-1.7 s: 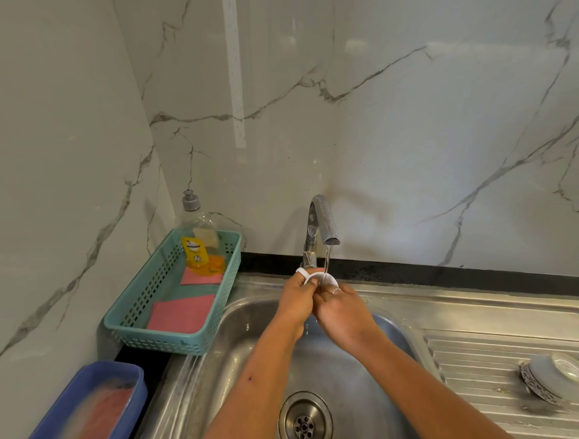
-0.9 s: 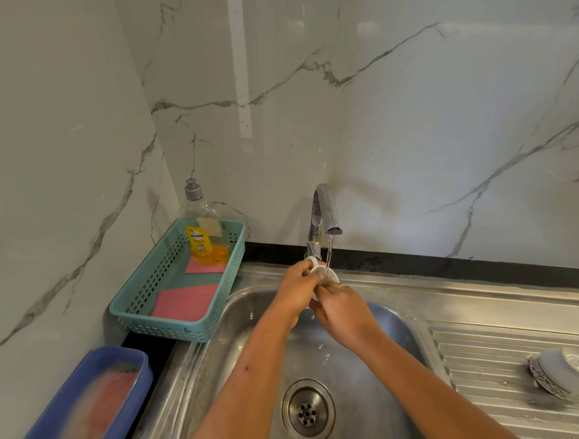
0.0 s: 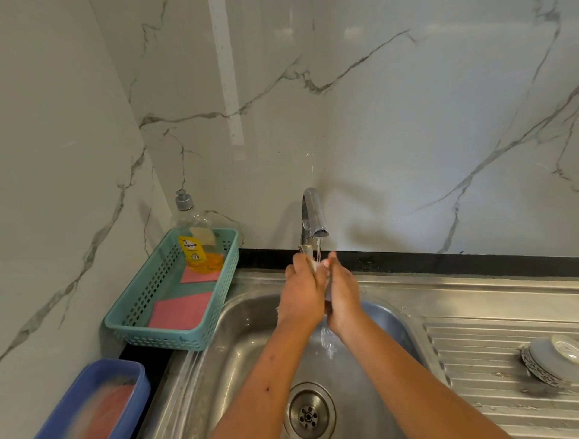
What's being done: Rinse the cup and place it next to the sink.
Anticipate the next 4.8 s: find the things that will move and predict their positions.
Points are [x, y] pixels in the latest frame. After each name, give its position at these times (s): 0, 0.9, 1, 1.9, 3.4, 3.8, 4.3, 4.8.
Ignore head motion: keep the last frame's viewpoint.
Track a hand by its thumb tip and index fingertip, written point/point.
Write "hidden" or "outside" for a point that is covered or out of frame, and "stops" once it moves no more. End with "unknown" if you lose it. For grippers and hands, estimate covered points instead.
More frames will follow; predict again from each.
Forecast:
white cup with blue motif: [322, 274] [324, 273] [329, 270] [307, 278] [314, 311] [322, 346] [367, 363] outside
left hand: [324, 260]/[314, 262] [338, 268]/[329, 259] [342, 264]/[329, 252] [311, 267]/[306, 279] [289, 286]/[310, 305] [299, 309]/[328, 332] [360, 348]/[377, 351] outside
right hand: [329, 254]/[314, 268] [325, 258]/[318, 269] [326, 258]/[310, 266] [315, 254]/[308, 277] [309, 281]/[296, 312] [305, 326]/[309, 320] [362, 387]/[363, 333] outside

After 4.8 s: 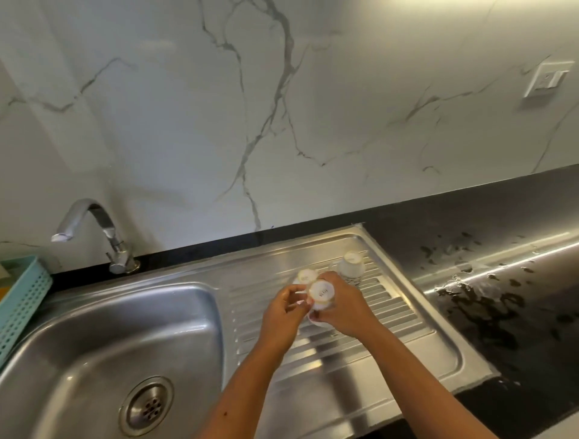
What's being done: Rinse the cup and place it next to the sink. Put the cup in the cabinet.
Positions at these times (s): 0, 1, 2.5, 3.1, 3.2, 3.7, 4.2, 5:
white cup with blue motif: [321, 299] [354, 308] stops
left hand: [310, 297]/[308, 288] [328, 307]/[329, 302] [286, 367]/[300, 387] outside outside outside outside outside
right hand: [305, 315]/[316, 282] [347, 325]/[347, 293] [345, 329]/[337, 336] outside outside outside outside outside

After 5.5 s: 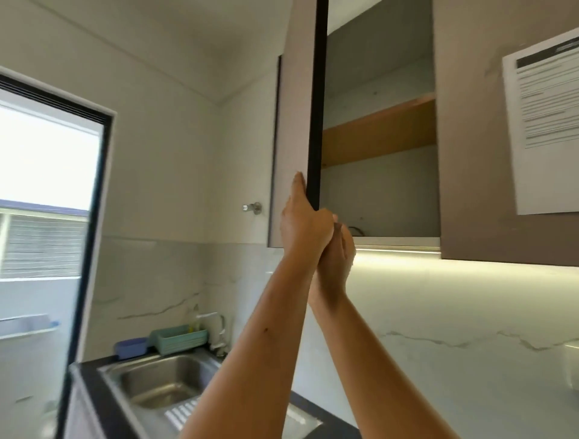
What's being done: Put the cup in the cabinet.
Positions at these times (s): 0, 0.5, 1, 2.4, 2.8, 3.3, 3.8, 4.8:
white cup with patterned rim: [254, 420] [254, 420] hidden [250, 422] [250, 420] [272, 312] [293, 222] [359, 228]
brown ribbed cabinet door: [299, 122] [221, 119] [205, 136] hidden hidden [240, 185] stops
left hand: [314, 213]/[295, 170] [147, 204]/[126, 165] [126, 223]/[98, 196] [228, 425]/[236, 397] [233, 426]/[241, 396] [282, 327]/[273, 302] [301, 238]/[292, 214] [340, 228]/[351, 230]
right hand: [324, 218]/[304, 224] [163, 251]/[160, 209] [156, 255]/[140, 221] [242, 427]/[253, 399] [244, 422]/[252, 404] [266, 317]/[273, 302] [296, 227]/[305, 205] [366, 232]/[371, 222]

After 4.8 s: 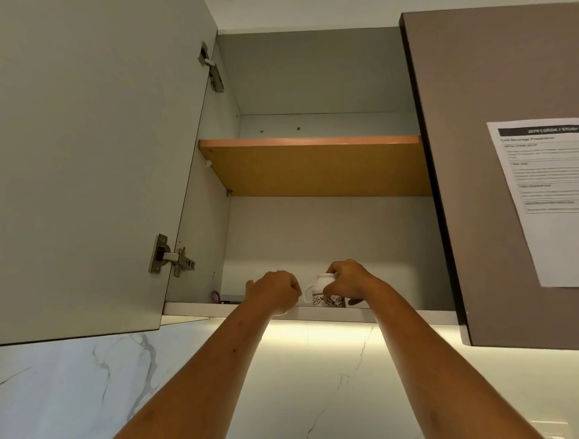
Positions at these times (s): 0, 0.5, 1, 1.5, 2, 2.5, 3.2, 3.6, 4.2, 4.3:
white cup with patterned rim: outside outside outside outside outside outside outside [219, 305] [279, 281] [281, 284]
left hand: [290, 288]/[302, 291] [290, 295]/[296, 285] [287, 272]/[295, 261] outside outside outside outside [254, 305]/[229, 280] [294, 283]/[272, 277] [294, 287]/[272, 280]
right hand: [326, 296]/[327, 280] [334, 299]/[330, 279] [309, 274]/[314, 245] outside outside outside outside/[127, 433] [213, 299]/[227, 275] [327, 293]/[323, 273] [327, 294]/[323, 273]

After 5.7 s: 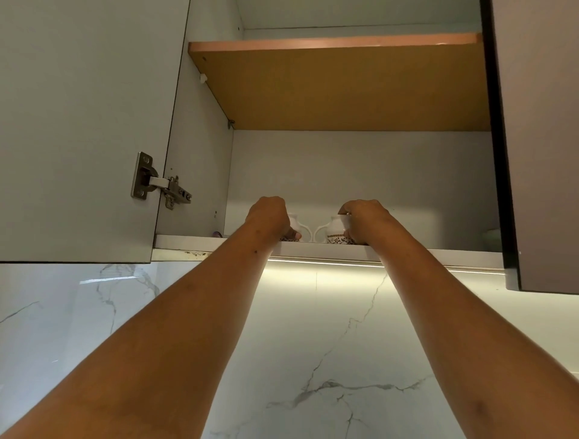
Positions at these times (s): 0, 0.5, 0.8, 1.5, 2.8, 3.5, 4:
white cup with patterned rim: [291, 229] [292, 229] [291, 229] [291, 228] [278, 224] stops
left hand: [302, 235]/[281, 217] [299, 233]/[281, 217] [299, 233]/[281, 217] [298, 234]/[281, 216] [168, 313]/[171, 288] outside outside
right hand: [350, 232]/[341, 211] [349, 235]/[342, 215] [346, 237]/[340, 216] [347, 236]/[341, 215] [210, 302]/[204, 283] outside outside

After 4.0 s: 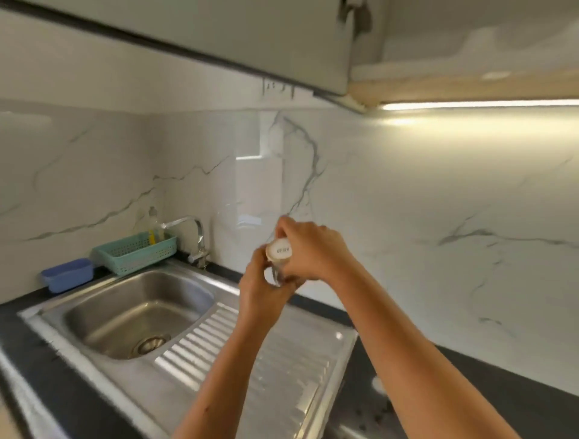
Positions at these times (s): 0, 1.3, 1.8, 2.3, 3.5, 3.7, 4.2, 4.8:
white cup with blue motif: [280, 258] [568, 13] [558, 21] outside hidden hidden hidden hidden
brown ribbed cabinet door: [213, 36] [213, 36] [213, 36] [213, 36] hidden hidden hidden outside
left hand: [302, 279]/[278, 249] [536, 55]/[520, 43] [482, 37]/outside outside unknown
right hand: [277, 272]/[279, 238] [542, 29]/[544, 15] [545, 32]/[551, 13] outside unknown

